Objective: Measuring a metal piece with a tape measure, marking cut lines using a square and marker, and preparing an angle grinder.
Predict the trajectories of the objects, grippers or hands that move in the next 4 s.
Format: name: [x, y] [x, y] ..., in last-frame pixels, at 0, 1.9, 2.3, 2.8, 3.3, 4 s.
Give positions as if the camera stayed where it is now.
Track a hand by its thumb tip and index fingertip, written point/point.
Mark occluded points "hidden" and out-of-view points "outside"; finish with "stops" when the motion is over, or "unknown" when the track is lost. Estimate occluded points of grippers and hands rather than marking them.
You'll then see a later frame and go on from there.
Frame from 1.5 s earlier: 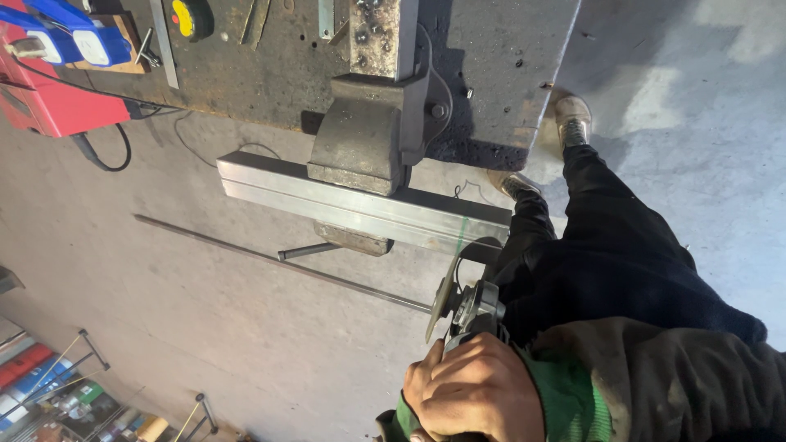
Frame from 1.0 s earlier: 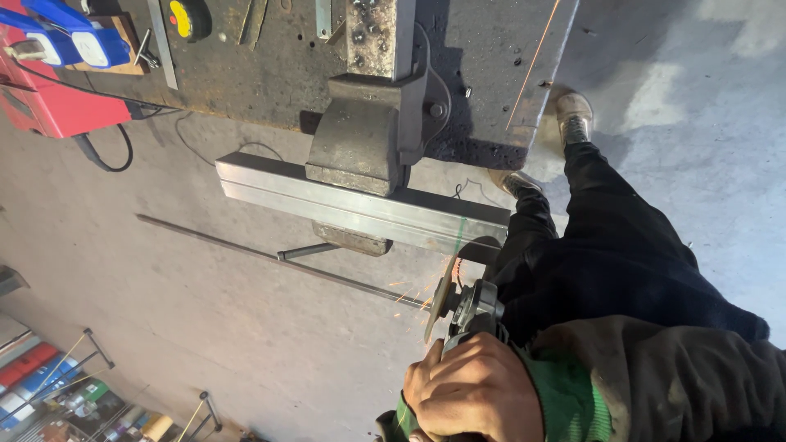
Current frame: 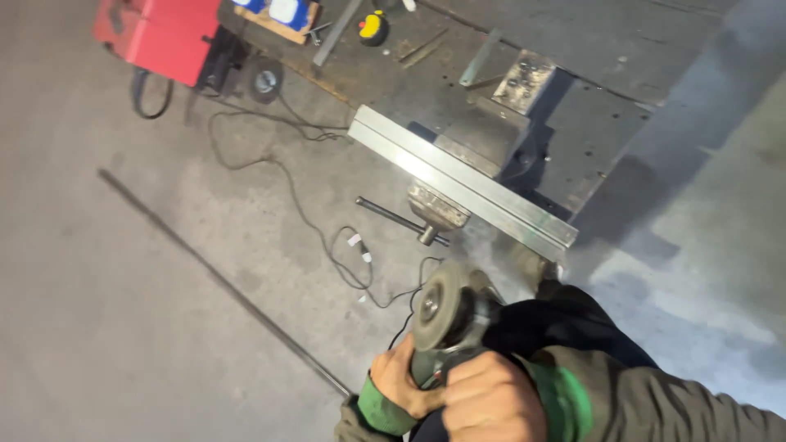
angle grinder: [450, 344] hidden [320, 295] [291, 231] [268, 169] [331, 144]
worn grinding disc: [435, 307] hidden [298, 271] [273, 195] [246, 115] [383, 120]
round flange nut: [429, 306] hidden hidden [269, 194] [242, 115] [382, 119]

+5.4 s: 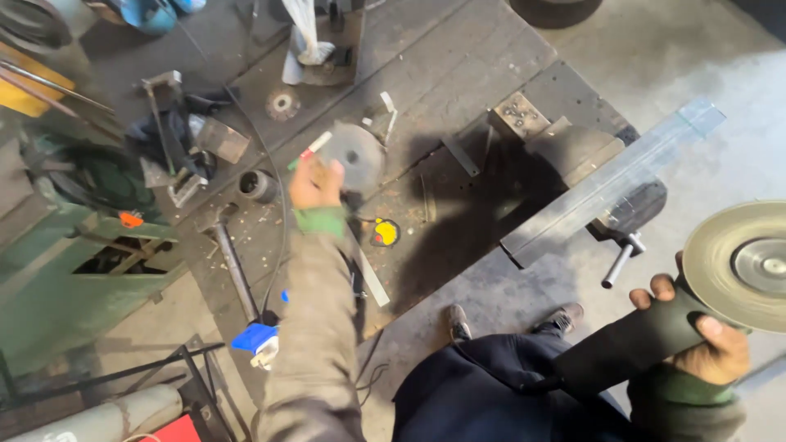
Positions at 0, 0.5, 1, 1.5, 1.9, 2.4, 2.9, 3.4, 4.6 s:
angle grinder: [663, 325] [545, 322] [551, 323] [571, 305] [591, 325] [563, 343] [545, 322] [509, 293] [459, 255]
worn grinding disc: [752, 264] [577, 248] [585, 252] [599, 224] [584, 235] [573, 306] [567, 255] [548, 191] [460, 162]
black cutting disc: [351, 157] [456, 205] [504, 223] [514, 206] [521, 219] hidden hidden hidden hidden
round flange nut: [769, 264] [588, 239] [578, 249] [586, 222] [572, 234] [558, 245] [538, 260] [532, 191] [447, 162]
left hand: [335, 172]/[325, 162] [431, 226]/[423, 211] [511, 254]/[494, 258] [581, 390]/[554, 321] [590, 402]/[583, 345] [627, 338]/[662, 269] [638, 290]/[591, 186] [553, 240]/[521, 166] [362, 149]/[405, 133]
right hand: [708, 328]/[715, 251] [575, 302]/[523, 226] [574, 314]/[542, 266] [592, 285]/[578, 238] [591, 298]/[609, 246] [581, 317]/[581, 269] [545, 310]/[570, 236] [524, 251]/[535, 215] [454, 218]/[473, 197]

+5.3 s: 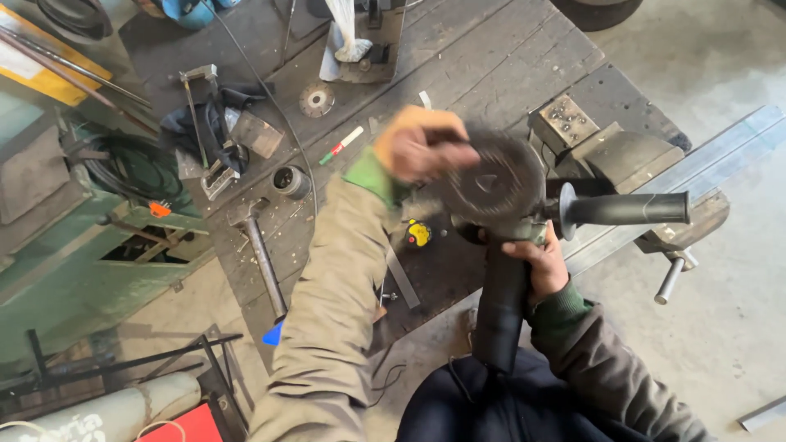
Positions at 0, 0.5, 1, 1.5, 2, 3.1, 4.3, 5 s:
angle grinder: [506, 282] [538, 304] [538, 293] [545, 297] [534, 314] [519, 315] [526, 316] [571, 309]
worn grinding disc: [489, 180] [363, 169] stops
black cutting disc: [467, 226] [500, 234] [498, 231] [477, 175] [564, 224] [566, 210] [562, 219] [615, 211]
left hand: [463, 146]/[455, 141] [359, 160]/[350, 166] [434, 154]/[435, 151] [452, 172]/[450, 172] [545, 207]/[528, 217] [577, 239]/[589, 227] [566, 253]/[621, 229] [419, 219]/[411, 202]
right hand: [500, 249]/[519, 218] [529, 284]/[547, 244] [542, 278]/[549, 234] [558, 277]/[538, 223] [548, 287]/[540, 249] [538, 273]/[536, 240] [534, 268]/[539, 232] [598, 284]/[564, 230]

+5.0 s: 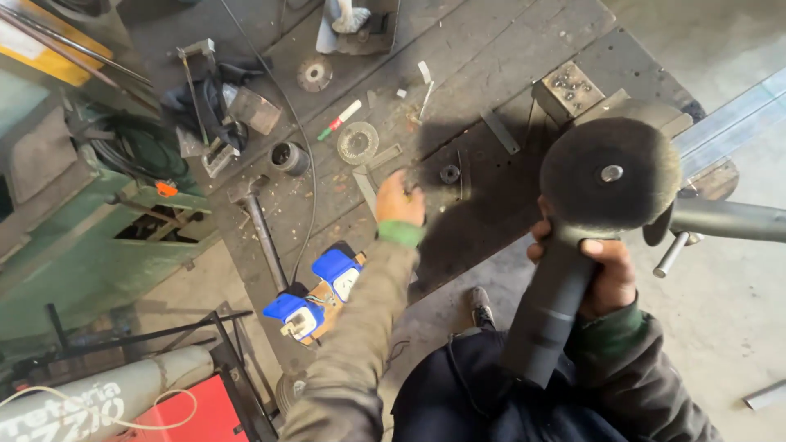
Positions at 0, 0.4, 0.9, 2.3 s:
angle grinder: [562, 276] [563, 286] [541, 286] [528, 278]
black cutting disc: [610, 173] [606, 184] [589, 174] [569, 168]
round flange nut: [450, 174] [449, 165] [646, 166] [590, 157]
left hand: [416, 192]/[408, 174] [452, 174]/[449, 162] [608, 183]/[624, 163] [611, 182]/[555, 144]
right hand: [591, 249]/[559, 195] [598, 256]/[563, 216] [565, 249]/[556, 218] [551, 239]/[526, 202]

